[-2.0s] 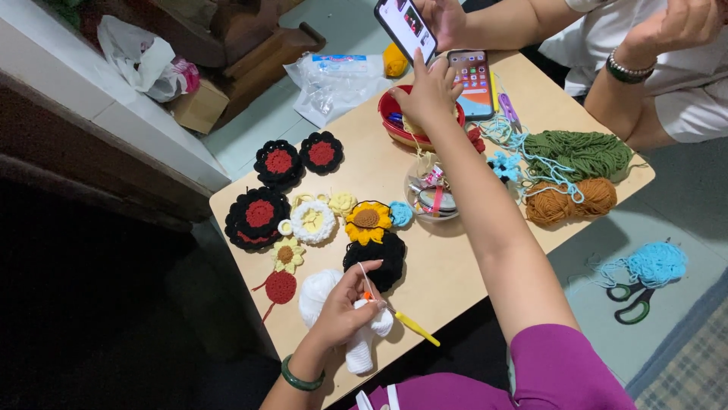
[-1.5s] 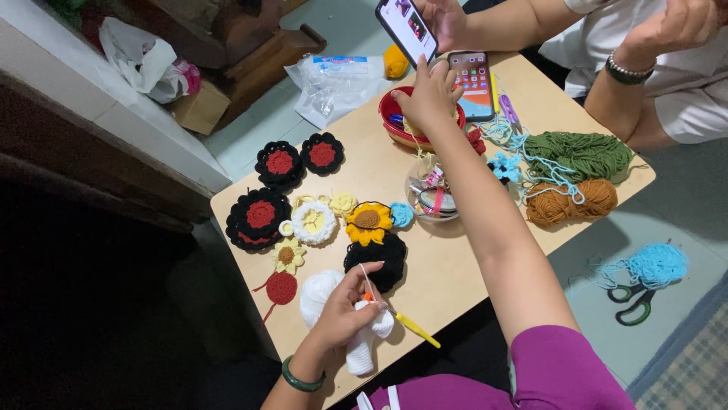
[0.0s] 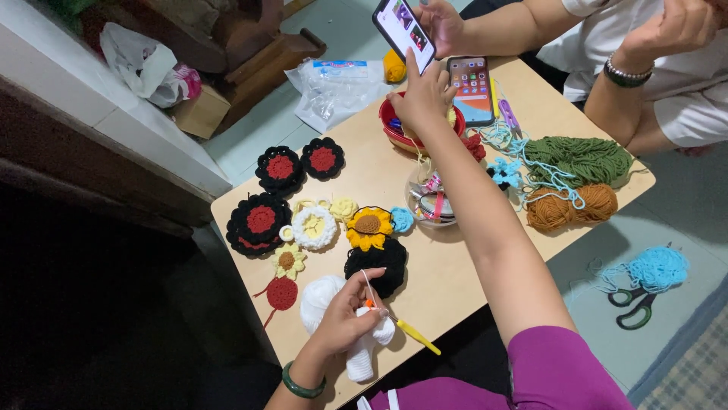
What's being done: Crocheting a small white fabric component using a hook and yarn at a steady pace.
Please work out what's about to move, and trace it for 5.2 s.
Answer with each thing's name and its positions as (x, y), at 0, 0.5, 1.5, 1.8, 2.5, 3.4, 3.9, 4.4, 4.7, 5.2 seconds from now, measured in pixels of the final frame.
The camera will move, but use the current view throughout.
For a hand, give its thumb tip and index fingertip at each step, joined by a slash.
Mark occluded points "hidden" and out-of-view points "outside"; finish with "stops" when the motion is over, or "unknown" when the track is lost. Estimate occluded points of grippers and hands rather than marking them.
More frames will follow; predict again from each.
white crochet piece with orange stitch marker: (367, 339) (367, 339) (366, 339) (366, 339) (366, 339) (369, 337) (365, 330) (361, 324) stops
left hand: (384, 312)/(384, 272) (384, 311)/(385, 272) (385, 311)/(384, 272) (385, 311)/(385, 271) (387, 311)/(387, 271) (387, 311)/(383, 260) (380, 301)/(372, 252) (373, 293)/(365, 250) stops
right hand: (389, 92)/(409, 49) (387, 91)/(408, 47) (379, 93)/(405, 39) (380, 93)/(404, 39) (380, 93)/(402, 38) (406, 289)/(398, 272) (435, 175)/(432, 149) (418, 76)/(421, 19) (419, 80)/(414, 25) (420, 90)/(423, 43)

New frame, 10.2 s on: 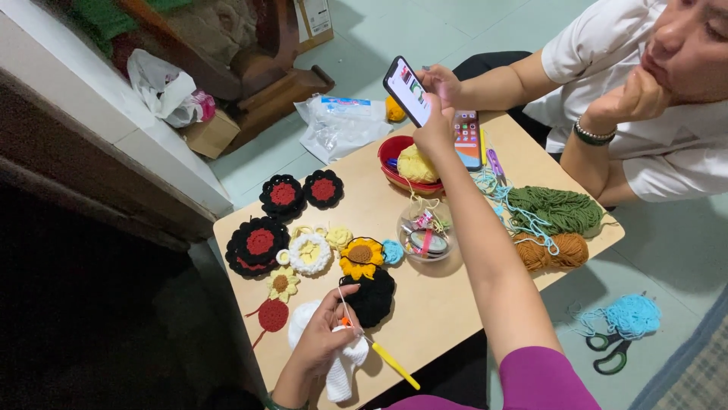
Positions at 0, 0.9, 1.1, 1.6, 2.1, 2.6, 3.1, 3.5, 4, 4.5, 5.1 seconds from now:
right hand: (422, 133)/(426, 96) (417, 142)/(415, 92) (420, 137)/(422, 91) (418, 136)/(418, 92) (423, 132)/(420, 90) (415, 136)/(423, 100) (418, 139)/(424, 102) (417, 138)/(425, 100) (423, 133)/(432, 100) (394, 126)/(408, 89) (391, 122)/(411, 78)

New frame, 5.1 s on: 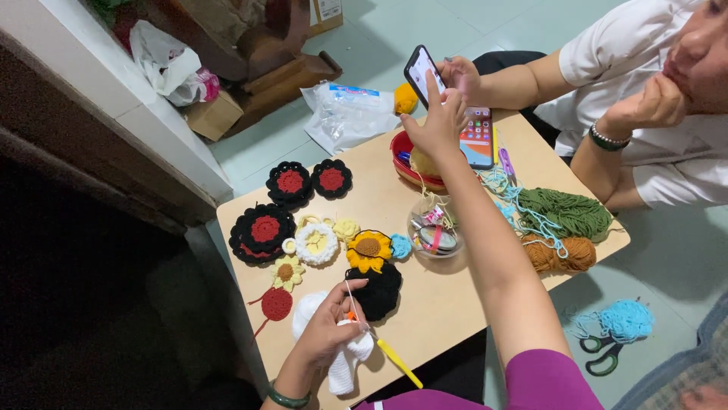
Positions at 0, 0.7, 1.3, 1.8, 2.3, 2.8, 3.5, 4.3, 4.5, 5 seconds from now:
white crochet piece with orange stitch marker: (349, 353) (350, 354) (349, 354) (350, 354) (349, 353) (349, 353) (348, 355) (352, 309) (348, 313) (340, 328)
yellow-handled crochet hook: (394, 356) (394, 356) (394, 357) (394, 357) (392, 357) (392, 356) (391, 357) (385, 290) (379, 291) (373, 314)
left hand: (368, 327)/(367, 282) (370, 327)/(368, 282) (369, 327)/(368, 283) (369, 327)/(367, 282) (367, 328)/(366, 283) (368, 328)/(367, 283) (366, 329)/(366, 284) (366, 279)/(349, 228) (365, 294)/(346, 238) (349, 308)/(325, 248)
right hand: (404, 114)/(428, 70) (422, 140)/(444, 114) (422, 138)/(445, 113) (419, 128)/(445, 95) (395, 90)/(430, 51) (402, 89)/(431, 53) (403, 92)/(439, 50) (380, 297)/(380, 264) (384, 293)/(381, 269) (373, 312)/(358, 285)

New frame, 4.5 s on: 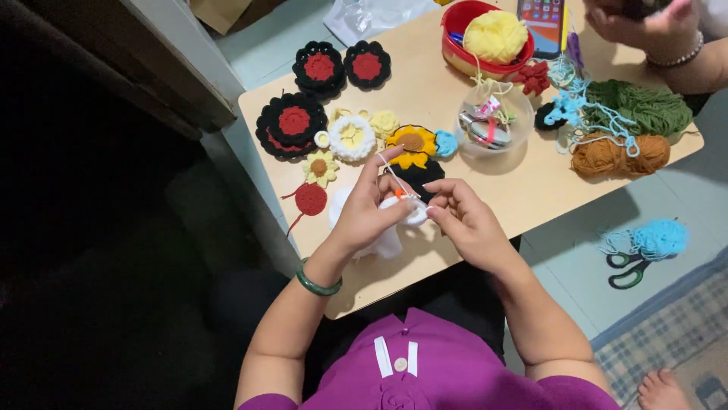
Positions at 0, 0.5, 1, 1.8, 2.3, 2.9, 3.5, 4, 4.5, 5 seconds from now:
white crochet piece with orange stitch marker: (392, 225) (383, 239) (381, 246) (389, 249) (412, 276) (399, 246) (383, 250) (385, 249) (391, 252) (398, 240)
yellow-handled crochet hook: (425, 207) (419, 228) (430, 245) (428, 242) (452, 260) (433, 244) (423, 236) (424, 236) (426, 234) (435, 245)
left hand: (415, 207)/(400, 147) (395, 220)/(373, 157) (394, 228)/(376, 167) (379, 231)/(387, 207) (395, 269)/(405, 259) (414, 244)/(418, 212) (405, 231)/(410, 202) (405, 229)/(412, 206) (410, 230)/(419, 204) (413, 217)/(416, 190)
right hand: (431, 210)/(429, 185) (420, 226)/(405, 198) (419, 234)/(403, 210) (439, 246)/(420, 231) (458, 262)/(435, 255) (437, 242)/(418, 226) (425, 240)/(414, 229) (427, 238)/(411, 216) (429, 236)/(416, 216) (430, 230)/(418, 207)

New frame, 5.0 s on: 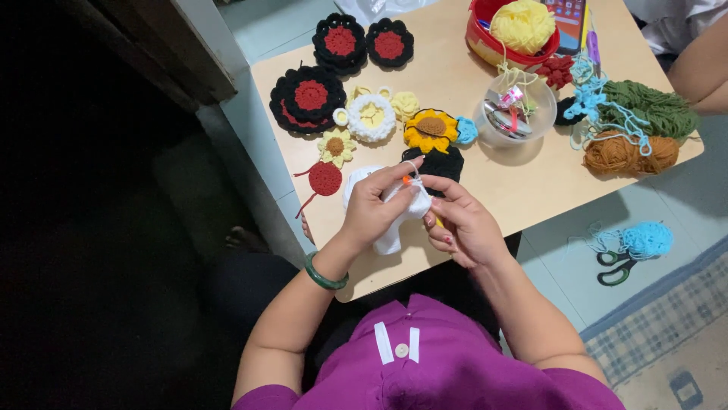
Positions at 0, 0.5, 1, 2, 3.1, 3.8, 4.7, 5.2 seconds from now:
white crochet piece with orange stitch marker: (400, 214) (402, 226) (396, 223) (384, 232) (391, 232) (394, 230) (411, 222) (424, 211)
yellow-handled crochet hook: (438, 220) (434, 201) (436, 202) (441, 211) (436, 222) (432, 217) (447, 215) (461, 201)
left hand: (416, 191)/(420, 162) (422, 197)/(422, 161) (418, 201)/(419, 161) (403, 216)/(427, 182) (413, 217)/(429, 189) (415, 215)/(425, 189) (426, 210)/(433, 175) (425, 210)/(429, 171)
right hand: (433, 204)/(421, 181) (433, 205)/(429, 182) (438, 206)/(436, 187) (451, 215)/(441, 212) (444, 223)/(422, 203) (438, 219)/(424, 201) (424, 222)/(429, 193) (443, 210)/(450, 193)

